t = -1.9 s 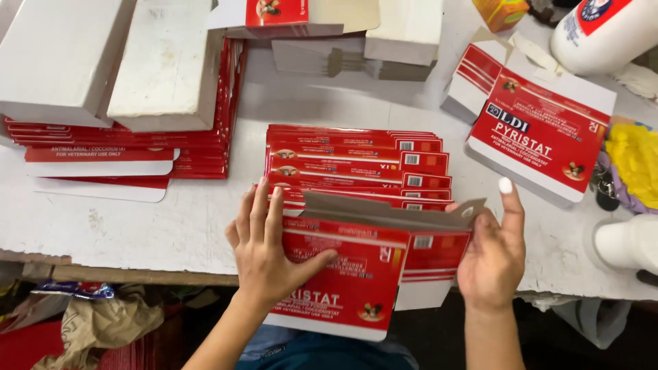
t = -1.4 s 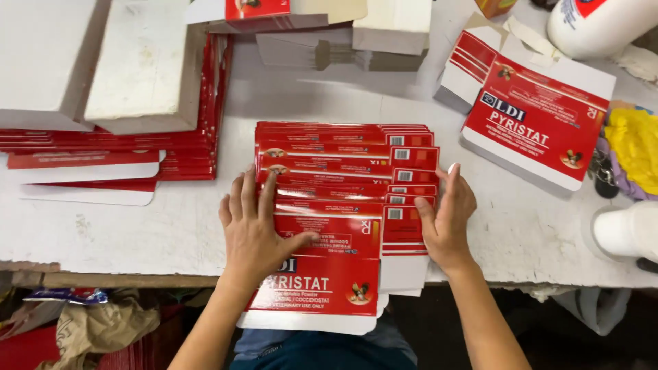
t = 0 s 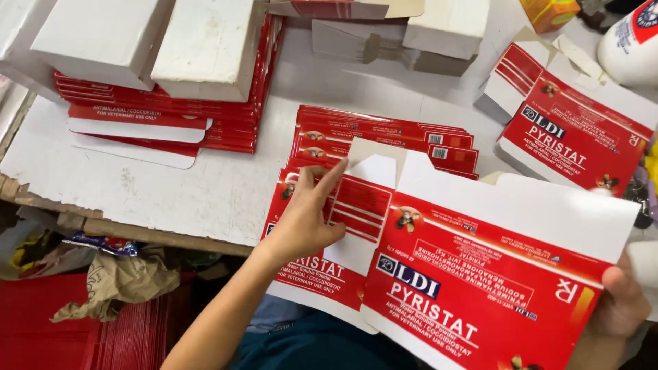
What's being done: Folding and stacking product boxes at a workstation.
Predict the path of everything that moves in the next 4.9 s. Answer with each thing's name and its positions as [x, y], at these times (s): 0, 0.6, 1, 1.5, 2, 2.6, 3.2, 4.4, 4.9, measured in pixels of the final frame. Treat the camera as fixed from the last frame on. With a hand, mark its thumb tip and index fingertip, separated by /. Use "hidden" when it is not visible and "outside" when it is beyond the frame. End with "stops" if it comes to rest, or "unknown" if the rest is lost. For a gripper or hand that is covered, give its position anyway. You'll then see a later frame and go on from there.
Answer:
red and white Pyristat carton: [473, 269] [398, 268] [368, 265] [384, 250] [378, 249] [374, 252] [368, 256] [366, 256] [373, 278]
left hand: [342, 227]/[343, 161] [320, 199]/[324, 167] [307, 219]/[305, 216] [347, 246]/[305, 183] [345, 238]/[310, 187] [340, 236]/[302, 187] [330, 230]/[314, 192] [353, 231]/[310, 175] [346, 215]/[318, 197]
right hand: [599, 262]/[588, 219] [493, 238]/[546, 186] [482, 211]/[505, 183] [465, 238]/[541, 179] [461, 233]/[485, 198] [329, 218]/[323, 180] [479, 221]/[542, 195] [420, 255]/[460, 226] [499, 236]/[509, 198]

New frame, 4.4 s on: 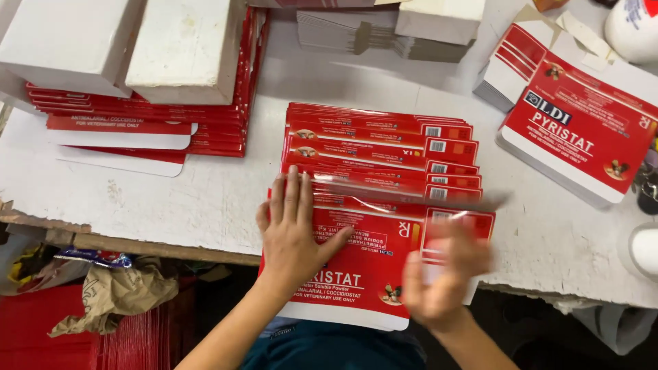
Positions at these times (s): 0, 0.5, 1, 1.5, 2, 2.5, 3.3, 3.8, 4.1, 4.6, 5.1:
red and white Pyristat carton: [360, 259] [368, 282] [358, 251] [356, 247] [361, 235] stops
red and white Pyristat carton: [572, 118] [572, 118] [572, 118] [577, 113] [578, 112] [579, 103] [486, 272] [413, 293] [385, 269] [366, 252] [372, 241]
left hand: [349, 231]/[300, 175] [340, 216]/[309, 197] [378, 262]/[374, 206] [381, 255]/[373, 198] [385, 237]/[372, 183] [381, 235]/[366, 190] [351, 213]/[349, 150] [282, 181]/[323, 164] [327, 209]/[324, 171] [329, 225]/[300, 173] [345, 242]/[298, 179]
right hand: [418, 254]/[459, 223] [500, 231]/[511, 190] [458, 199]/[503, 166] [546, 162]/[579, 120] [545, 149]/[563, 119] [570, 136]/[585, 102] [615, 242]/[657, 186] [529, 259]/[592, 159] [506, 218]/[521, 177] [477, 205]/[534, 165] [585, 226]/outside

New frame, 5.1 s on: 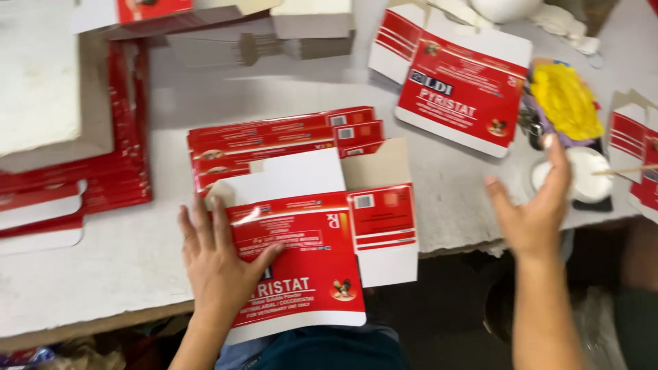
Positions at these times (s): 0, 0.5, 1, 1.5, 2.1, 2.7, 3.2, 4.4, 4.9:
red and white Pyristat carton: [298, 245] [299, 240] [305, 236] [306, 242] [305, 247] [291, 252] [329, 275] [307, 282] [299, 248]
left hand: [281, 250]/[212, 199] [280, 247]/[206, 201] [282, 243]/[211, 200] [285, 244]/[212, 201] [285, 241]/[213, 202] [269, 237]/[202, 224] [249, 224]/[253, 210] [282, 248]/[234, 200] [283, 216]/[207, 163]
right hand: [489, 180]/[552, 144] [554, 192]/[593, 174] [555, 197]/[586, 178] [388, 193]/[397, 152] [278, 228]/[248, 194] [349, 200]/[383, 149] [421, 190]/[450, 138] [430, 205]/[433, 158] [390, 164]/[425, 120]

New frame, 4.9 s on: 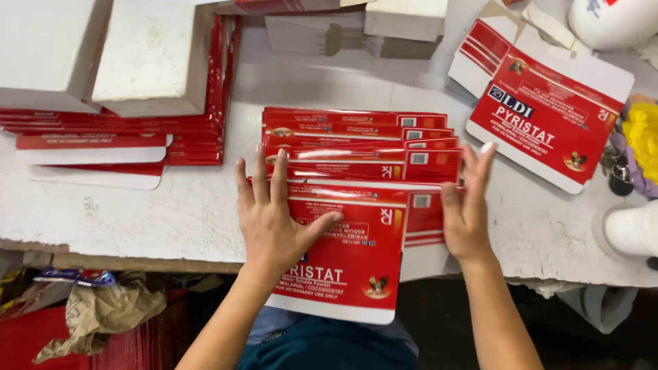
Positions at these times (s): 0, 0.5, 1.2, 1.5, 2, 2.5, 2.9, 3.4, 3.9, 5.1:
red and white Pyristat carton: [347, 249] [341, 241] [283, 274] stops
red and white Pyristat carton: [540, 108] [540, 111] [418, 257] [428, 293] [331, 279] [346, 279] [353, 271] [343, 253] [356, 249] [349, 248]
left hand: [338, 215]/[280, 153] [344, 220]/[347, 198] [325, 215]/[311, 175] [327, 206]/[312, 189] [270, 234]/[264, 172] [294, 227]/[289, 215] [293, 221]/[288, 211] [311, 230]/[279, 181] [330, 241]/[287, 192] [327, 239]/[280, 188]
right hand: [455, 184]/[495, 146] [487, 161]/[546, 106] [514, 244]/[588, 201] [554, 275]/[576, 200] [438, 224]/[539, 180] [492, 234]/[505, 186] [487, 226]/[483, 180] [457, 186]/[500, 159] [448, 227]/[531, 178] [427, 226]/[480, 186]

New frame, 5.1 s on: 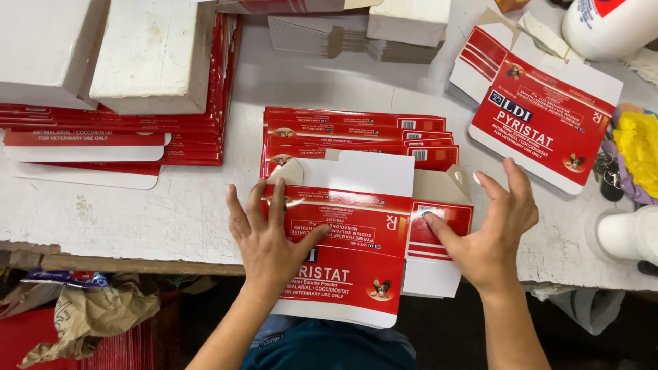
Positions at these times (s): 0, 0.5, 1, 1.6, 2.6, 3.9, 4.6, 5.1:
red and white Pyristat carton: [352, 242] [361, 241] [350, 252] [345, 271] [359, 274] [330, 220] [290, 240] [290, 240]
red and white Pyristat carton: [537, 113] [537, 113] [537, 113] [537, 113] [537, 113] [530, 88] [409, 207] [433, 246]
left hand: [327, 233]/[279, 182] [327, 231]/[273, 183] [308, 237]/[278, 200] [272, 201]/[274, 201] [324, 231]/[278, 184] [371, 255]/[364, 199] [326, 206]/[309, 166] [349, 205]/[315, 165]
right hand: [428, 219]/[480, 179] [304, 207]/[294, 175] [455, 207]/[521, 176] [421, 193]/[427, 152] [498, 216]/[513, 170] [550, 139]/[569, 94] [502, 214]/[551, 167] unknown

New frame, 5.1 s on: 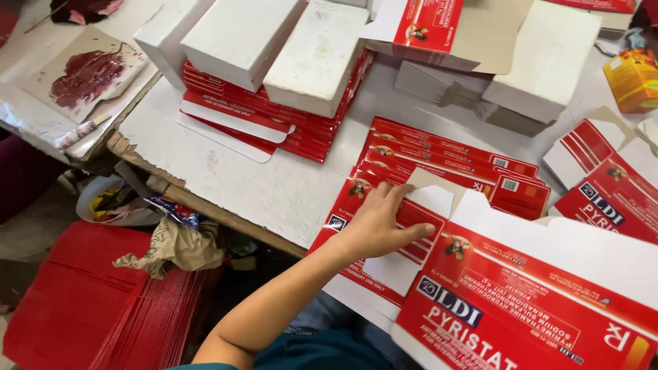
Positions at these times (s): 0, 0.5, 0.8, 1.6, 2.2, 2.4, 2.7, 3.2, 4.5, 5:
red and white Pyristat carton: [509, 298] [477, 297] [445, 279] [424, 251] [409, 242] [411, 244] [412, 245] [417, 250] [406, 244] [460, 282]
left hand: [432, 233]/[407, 190] [394, 220]/[402, 192] [384, 216]/[389, 194] [395, 244]/[369, 175] [385, 238]/[361, 176] [383, 239]/[362, 178] [384, 239]/[360, 177] [390, 237]/[362, 178] [394, 236]/[356, 175] [415, 212]/[425, 182]

